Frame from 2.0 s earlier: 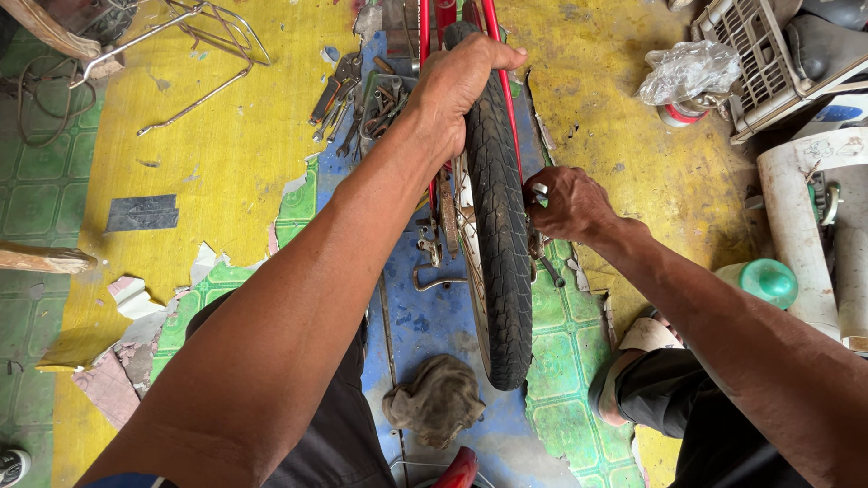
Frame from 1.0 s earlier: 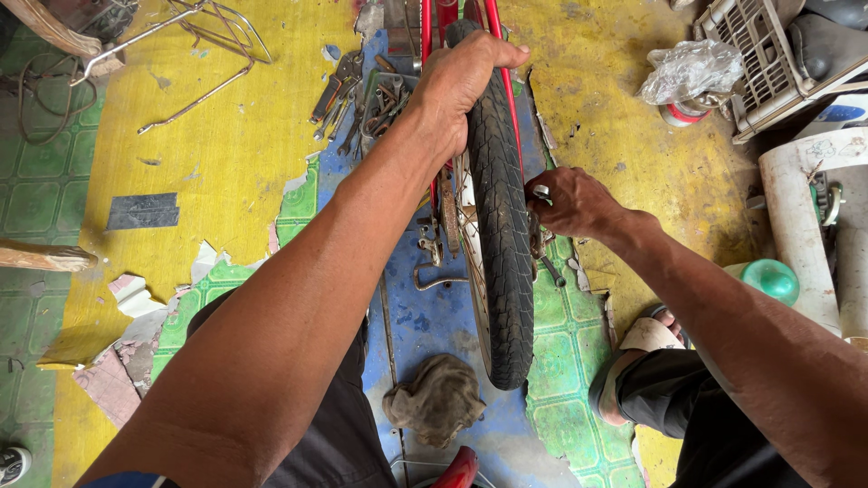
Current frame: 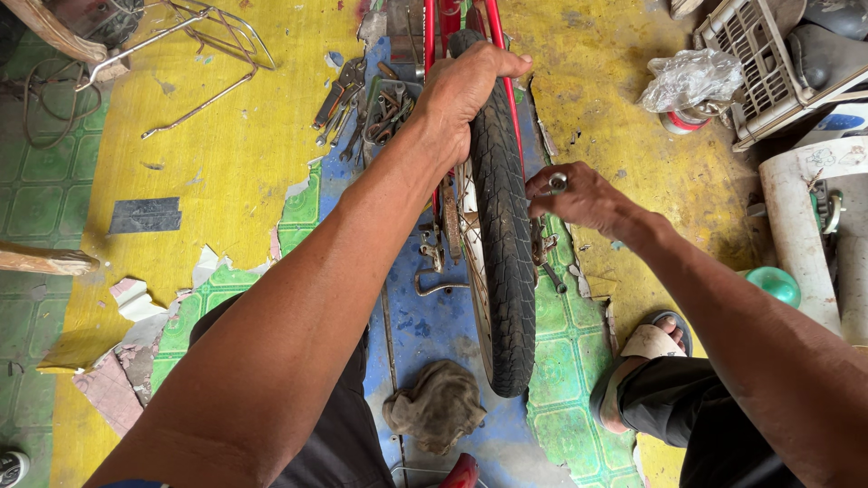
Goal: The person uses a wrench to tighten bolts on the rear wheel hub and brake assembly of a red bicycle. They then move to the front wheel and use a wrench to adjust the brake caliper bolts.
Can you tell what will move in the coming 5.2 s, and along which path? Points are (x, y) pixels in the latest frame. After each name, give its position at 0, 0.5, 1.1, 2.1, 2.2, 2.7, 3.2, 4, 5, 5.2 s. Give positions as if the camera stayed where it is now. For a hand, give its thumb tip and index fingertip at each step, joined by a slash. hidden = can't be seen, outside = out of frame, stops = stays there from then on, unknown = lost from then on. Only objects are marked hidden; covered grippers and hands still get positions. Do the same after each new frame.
silver combination wrench: (553, 187) (587, 227) (583, 236) (548, 198) (551, 193) (551, 198) (560, 184) (559, 184) (576, 165) (572, 173)
right hand: (532, 211)/(524, 195) (530, 204)/(529, 192) (524, 198)/(527, 200) (516, 198)/(515, 191) (534, 223)/(532, 209) (550, 202)/(527, 199) (576, 196)/(533, 197) (573, 199)/(525, 197) (571, 192)/(537, 199) (564, 199)/(531, 203)

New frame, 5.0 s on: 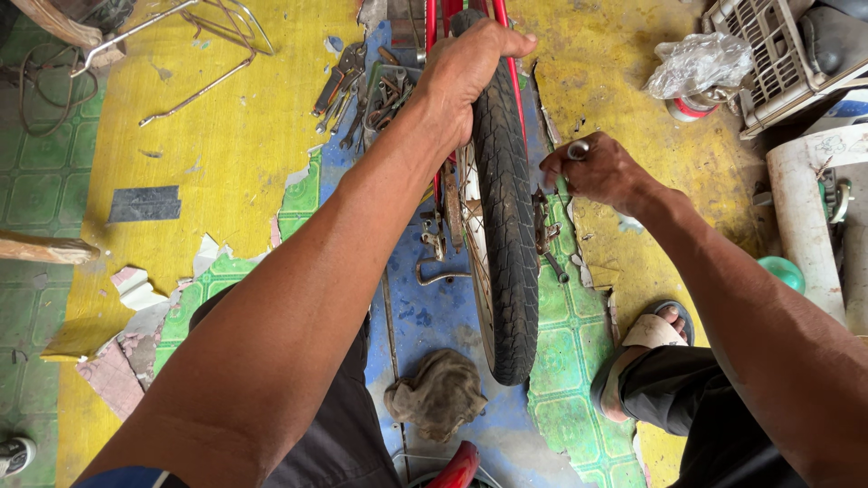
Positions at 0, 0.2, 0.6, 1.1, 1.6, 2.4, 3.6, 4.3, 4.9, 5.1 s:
silver combination wrench: (580, 153) (576, 161) (571, 162) (575, 159) (574, 161) (569, 171) (593, 138) (574, 142) (559, 133) (567, 132)
right hand: (575, 181)/(540, 188) (568, 187)/(534, 192) (579, 187)/(539, 186) (569, 187)/(539, 191) (569, 185)/(535, 192) (543, 196)/(531, 189) (600, 49)/(590, 135) (566, 91)/(573, 140) (548, 119)/(558, 142) (556, 120)/(562, 143)

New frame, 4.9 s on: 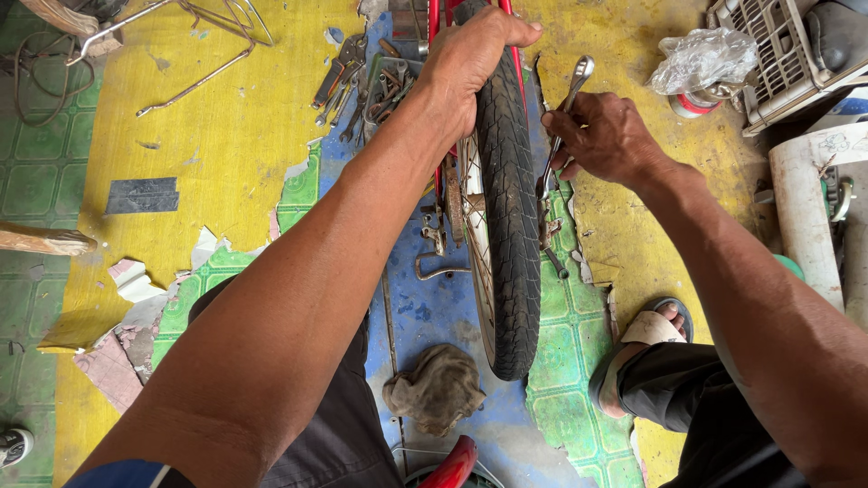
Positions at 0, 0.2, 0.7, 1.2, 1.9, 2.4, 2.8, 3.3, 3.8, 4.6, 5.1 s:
silver combination wrench: (562, 127) (569, 127) (564, 129) (567, 128) (554, 172) (555, 175) (553, 172) (552, 176) (553, 176) (553, 173) (555, 169)
right hand: (551, 114)/(560, 137) (559, 115)/(565, 138) (553, 119)/(557, 146) (556, 148)/(550, 155) (549, 209)/(552, 193) stops

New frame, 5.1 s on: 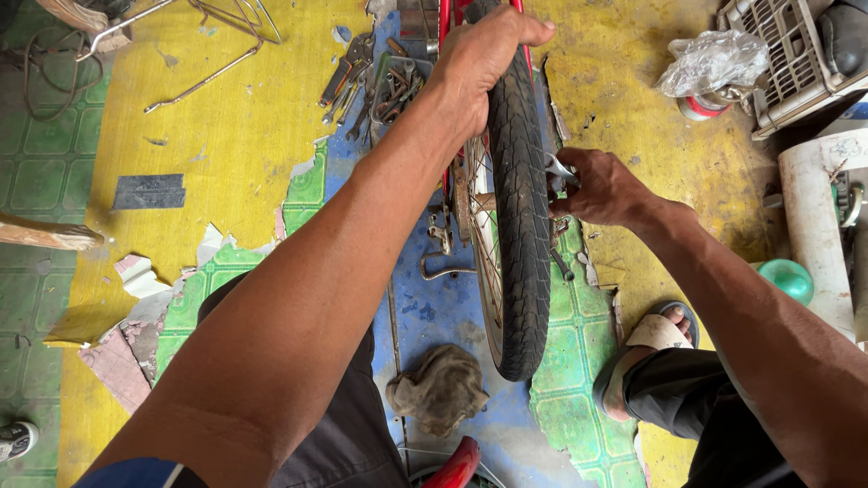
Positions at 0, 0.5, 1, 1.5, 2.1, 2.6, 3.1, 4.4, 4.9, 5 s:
silver combination wrench: (563, 171) (565, 171) (560, 172) (614, 181) (584, 258) stops
red bicycle: (514, 161) (516, 162) (515, 163) (510, 165) (510, 167) (509, 166) (517, 165) (498, 166) stops
left hand: (542, 37)/(545, 33) (541, 35)/(544, 31) (540, 34)/(546, 32) (544, 37)/(535, 47) (542, 56)/(546, 56) (544, 58)/(548, 55) (547, 67)/(539, 69) (528, 79)/(525, 82) (516, 68)/(516, 70) (513, 70)/(513, 73)
right hand: (552, 211)/(558, 194) (552, 214)/(558, 193) (553, 213)/(562, 199) (568, 178)/(562, 167) (569, 235)/(565, 244) (580, 206)/(580, 217) (557, 214)/(548, 186) (540, 224)/(547, 165) (555, 215)/(544, 189) (556, 209)/(545, 184)

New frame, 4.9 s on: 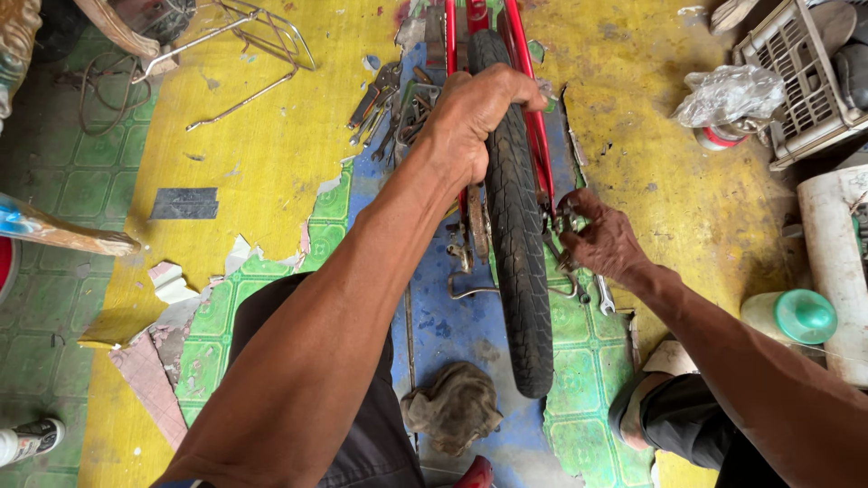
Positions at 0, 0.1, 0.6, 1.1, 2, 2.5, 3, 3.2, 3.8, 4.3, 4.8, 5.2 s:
red bicycle: (510, 184) (513, 184) (521, 186) (525, 187) (525, 185) (530, 186) (531, 185) (532, 185) (531, 187) (536, 187) stops
left hand: (536, 99)/(535, 100) (533, 100)/(532, 103) (542, 108)/(531, 109) (552, 106)/(540, 107) (551, 103)/(537, 99) (554, 114)/(545, 120) (556, 110)/(548, 117) (555, 109)/(545, 118) (552, 113)/(548, 116) (558, 119)/(544, 126) (559, 116)/(540, 127) (564, 111)/(547, 124)
right hand: (571, 238)/(560, 212) (572, 233)/(561, 208) (577, 233)/(565, 202) (569, 239)/(562, 204) (574, 236)/(563, 202) (576, 232)/(571, 204) (573, 231)/(573, 202) (573, 231)/(574, 202) (568, 238)/(567, 206) (581, 229)/(581, 204) (582, 226)/(570, 201) (588, 220)/(574, 201)

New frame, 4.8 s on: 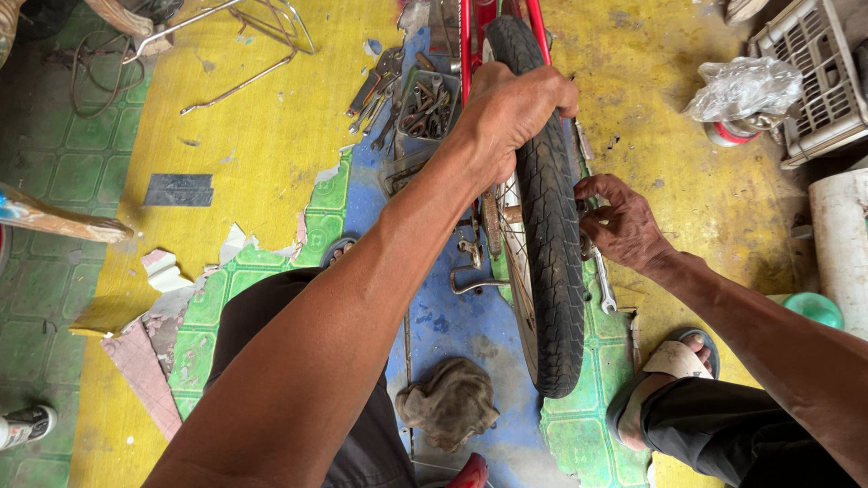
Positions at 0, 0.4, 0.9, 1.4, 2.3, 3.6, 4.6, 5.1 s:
red bicycle: (541, 180) (545, 180) (550, 180) (551, 181) (513, 176) (476, 116) stops
left hand: (570, 108)/(549, 119) (574, 103)/(556, 116) (578, 106)/(564, 116) (579, 106)/(566, 117) (558, 84)/(508, 85) (530, 203)/(532, 191) (541, 215)/(538, 197) (541, 208)/(545, 178)
right hand: (587, 222)/(576, 196) (593, 216)/(580, 196) (593, 230)/(575, 189) (588, 210)/(575, 196) (566, 230)/(544, 215) (537, 239)/(534, 232) stops

